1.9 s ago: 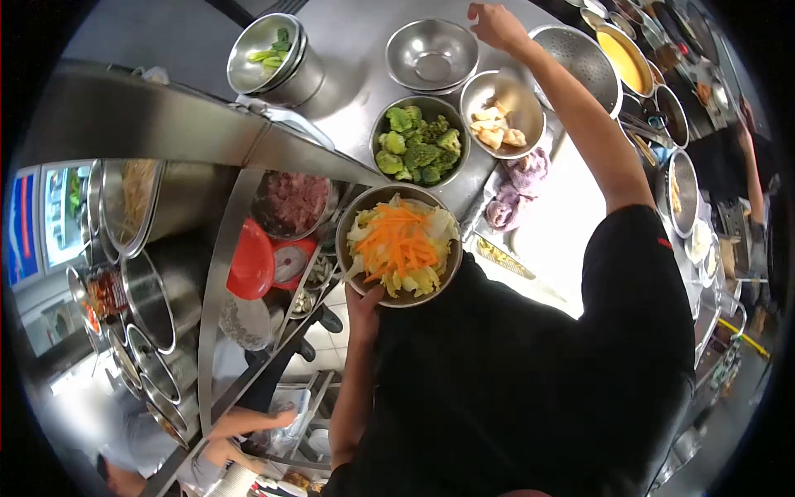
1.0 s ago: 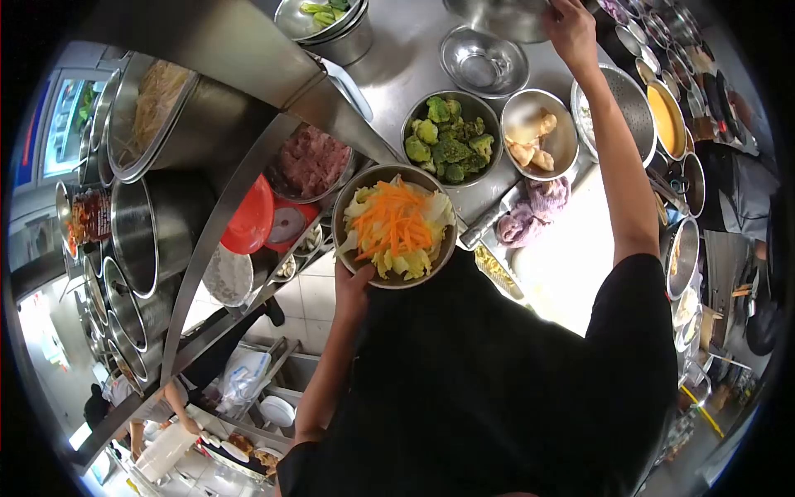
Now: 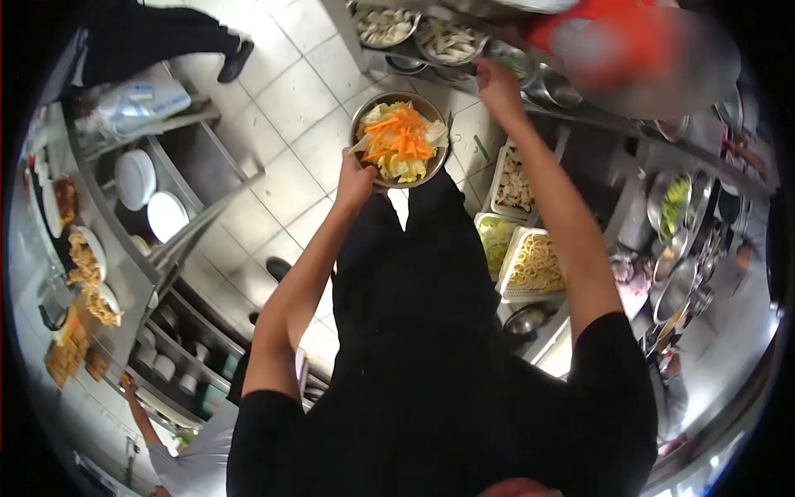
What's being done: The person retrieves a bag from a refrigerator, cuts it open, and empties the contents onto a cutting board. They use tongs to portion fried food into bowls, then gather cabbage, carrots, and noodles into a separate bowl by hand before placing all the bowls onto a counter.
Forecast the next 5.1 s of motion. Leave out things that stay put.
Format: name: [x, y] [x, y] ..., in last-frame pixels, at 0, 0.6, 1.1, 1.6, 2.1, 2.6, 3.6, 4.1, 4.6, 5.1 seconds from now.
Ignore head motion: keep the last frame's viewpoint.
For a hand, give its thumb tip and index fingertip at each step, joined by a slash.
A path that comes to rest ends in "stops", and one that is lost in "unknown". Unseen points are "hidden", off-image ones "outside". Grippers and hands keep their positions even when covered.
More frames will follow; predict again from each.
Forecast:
steel bowl of cabbage and carrots: [399, 139] [358, 121] [377, 85] [364, 97] [368, 95] [595, 234] [714, 155] stops
large steel mixing bowl: [697, 203] [697, 203] [697, 203] [697, 203] [697, 203] [697, 203] [697, 203] [717, 207] [712, 215] [669, 325]
perforated steel colander: [600, 385] [600, 385] [600, 385] [600, 385] [600, 385] [600, 385] [600, 385] [597, 386] [603, 405] [633, 406]
pile of fried food: [600, 382] [600, 382] [600, 382] [600, 382] [600, 382] [600, 382] [600, 382] [591, 379] [597, 397] [628, 395]
white mushroom slices: hidden hidden [380, 71] [367, 82] [373, 79] [597, 203] hidden hidden hidden hidden
left hand: [372, 168]/[367, 145] [353, 150]/[344, 137] [369, 110]/[358, 102] [359, 123]/[347, 115] [358, 120]/[349, 109] [553, 218]/[561, 186] [701, 159]/[696, 152] [724, 171]/[721, 165] [712, 185]/[711, 183] [680, 305]/[680, 302]
right hand: [482, 73]/[478, 59] [441, 35]/[450, 29] [404, 13]/[406, 7] [411, 21]/[410, 17] [399, 33]/[397, 13] [598, 321]/[600, 311] [573, 405]/[570, 402] [584, 399]/[573, 401] [583, 428]/[581, 427] [613, 430]/[612, 431]

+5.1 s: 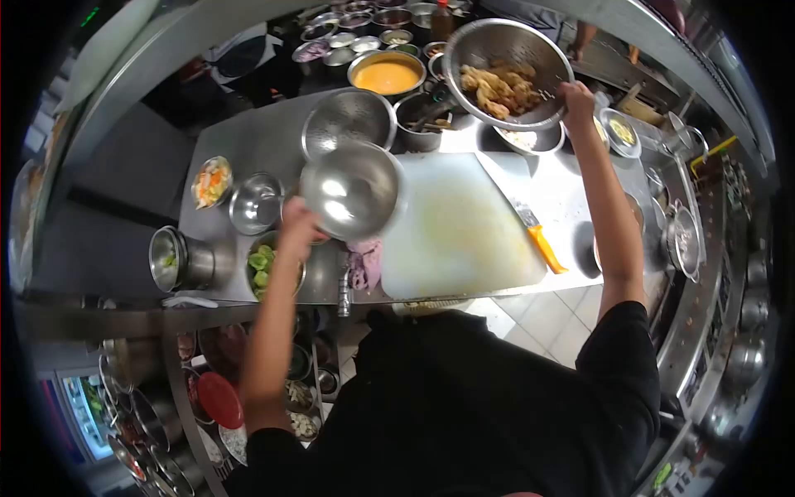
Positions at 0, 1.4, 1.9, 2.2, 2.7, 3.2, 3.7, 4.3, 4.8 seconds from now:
large steel mixing bowl: [352, 190] [423, 221] [423, 221] [423, 221] [423, 221] [423, 221] [423, 221] [397, 346] [419, 367]
perforated steel colander: [508, 73] [534, 104] [518, 118] [544, 80] [522, 118] [522, 118] [522, 118] [522, 118] hidden
small steel bowl: hidden [261, 322] [476, 174] [459, 159] [349, 157] [353, 177] [267, 126] hidden hidden
pile of fried food: [501, 89] [529, 117] [500, 176] [465, 154] [350, 153] [352, 176] [269, 122] hidden hidden
single fried piece: hidden hidden hidden [514, 157] [514, 157] [374, 167] hidden hidden hidden
left hand: [321, 207]/[320, 201] [222, 347]/[201, 328] [456, 185]/[459, 184] [437, 180]/[439, 174] [331, 181]/[332, 172] [333, 194]/[335, 188] [264, 133]/[265, 132] [381, 380]/[372, 340] [421, 383]/[407, 375]
right hand: [560, 80]/[563, 79] [582, 114]/[584, 113] [574, 138]/[580, 148] [584, 94]/[586, 91] [518, 175]/[519, 154] [419, 155]/[413, 126] [444, 225]/[451, 225] [428, 327]/[424, 298] [433, 297]/[421, 270]

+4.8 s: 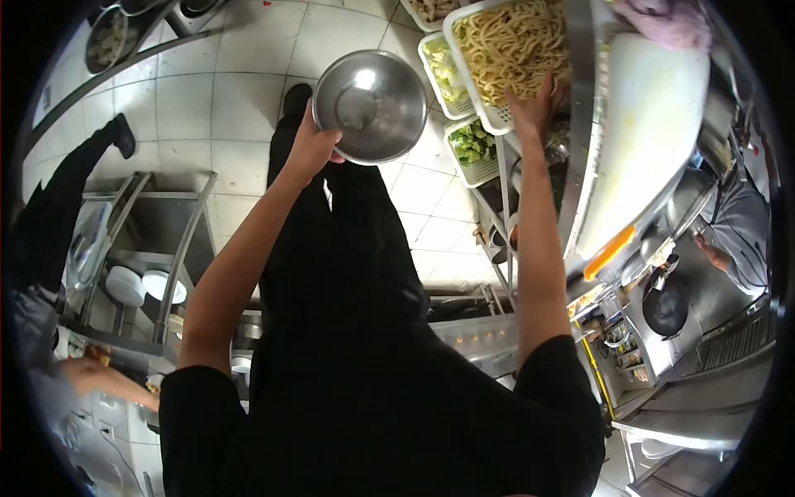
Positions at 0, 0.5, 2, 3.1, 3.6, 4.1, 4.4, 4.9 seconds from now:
large steel mixing bowl: [369, 107] [369, 99] [405, 77] [519, 49] [529, 55] [506, 55] [515, 62] [519, 56]
white plastic noodle basket: [512, 56] [514, 62] [511, 59] [522, 104] stops
handful of thick noodles: hidden hidden hidden [525, 55] [529, 60] [500, 50] [518, 66] [519, 60]
left hand: [339, 129]/[330, 92] [345, 118]/[338, 89] [387, 100]/[364, 64] [511, 31]/[501, 1] [503, 46]/[498, 40] [551, 72]/[539, 65] [532, 33]/[539, 19] [501, 37]/[495, 18]
right hand: [505, 84]/[551, 62] [495, 70]/[496, 54] [533, 73]/[550, 57] [553, 104]/[544, 92] [600, 77]/[595, 64] [587, 74]/[593, 67] [606, 86]/[612, 83] [524, 77]/[550, 72]

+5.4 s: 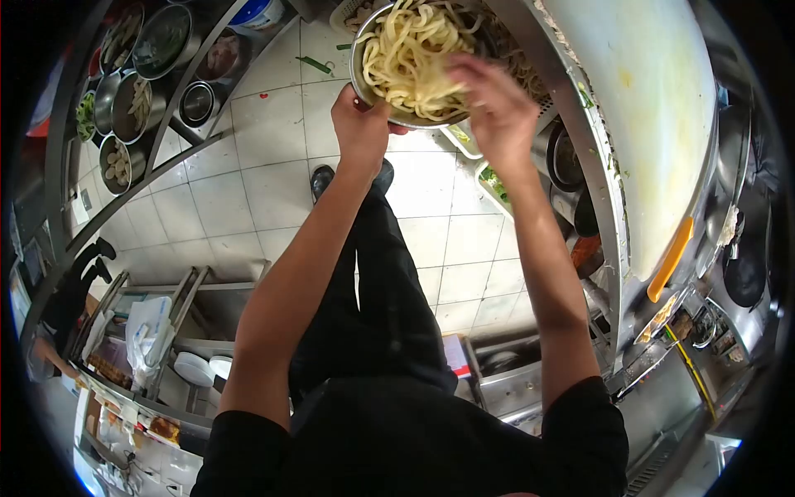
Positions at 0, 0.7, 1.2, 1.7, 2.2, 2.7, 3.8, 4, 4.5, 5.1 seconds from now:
large steel mixing bowl: [420, 60] [411, 77] [375, 67] [341, 118] [72, 257] hidden hidden hidden hidden [201, 9]
handful of thick noodles: [416, 58] [567, 98] hidden hidden hidden hidden hidden hidden hidden hidden
left hand: [390, 96]/[387, 82] [377, 109]/[374, 101] [346, 113]/[339, 96] [310, 186]/[302, 167] [74, 333]/[63, 314] unknown
right hand: [474, 87]/[456, 66] [630, 110]/[619, 56] [574, 77]/[565, 67] [517, 76]/[481, 33] unknown

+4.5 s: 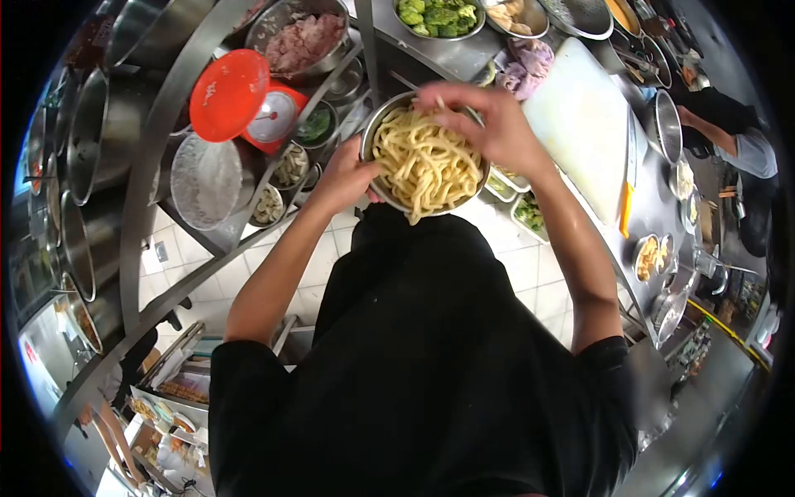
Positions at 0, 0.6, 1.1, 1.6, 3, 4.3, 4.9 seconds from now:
large steel mixing bowl: [426, 154] [460, 143] [453, 143] [451, 150] [438, 166] [238, 88] [232, 88]
handful of thick noodles: hidden [471, 132] [553, 104] [599, 160] hidden hidden hidden
left hand: [382, 160]/[389, 142] [426, 149]/[428, 136] [417, 148]/[422, 131] [419, 155]/[424, 138] [416, 172]/[418, 163] [207, 123]/[217, 113] [209, 123]/[225, 119]
right hand: [437, 121]/[427, 89] [505, 137]/[496, 126] [625, 92]/[625, 57] [657, 170]/[638, 124] [458, 166]/[451, 159] [249, 103]/[232, 84] [391, 97]/[383, 84]

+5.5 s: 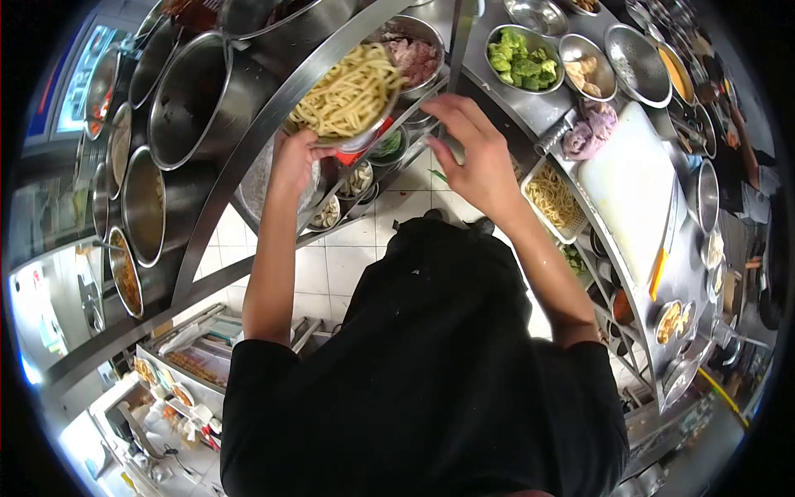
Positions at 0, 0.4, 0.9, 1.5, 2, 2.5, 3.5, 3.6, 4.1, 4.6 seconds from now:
large steel mixing bowl: [344, 94] [476, 141] [523, 166] [508, 174] [519, 212] [480, 171] [312, 91] [313, 92] [320, 94] [468, 122]
handful of thick noodles: hidden [500, 140] [591, 150] [646, 182] [609, 217] hidden hidden hidden hidden hidden
left hand: [315, 125]/[324, 111] [443, 167]/[455, 149] [491, 179]/[498, 161] [482, 184]/[489, 171] [497, 220]/[503, 209] [463, 198]/[461, 181] [308, 125]/[314, 116] [309, 125]/[318, 118] [301, 127]/[316, 127] [432, 146]/[435, 124]
right hand: [439, 135]/[434, 102] [531, 139]/[520, 123] [633, 134]/[619, 115] [701, 179]/[706, 163] [630, 220]/[633, 205] [586, 200]/[582, 191] [556, 217]/[556, 211] [543, 214]/[545, 206] [506, 188]/[505, 177] [540, 135]/[529, 110]

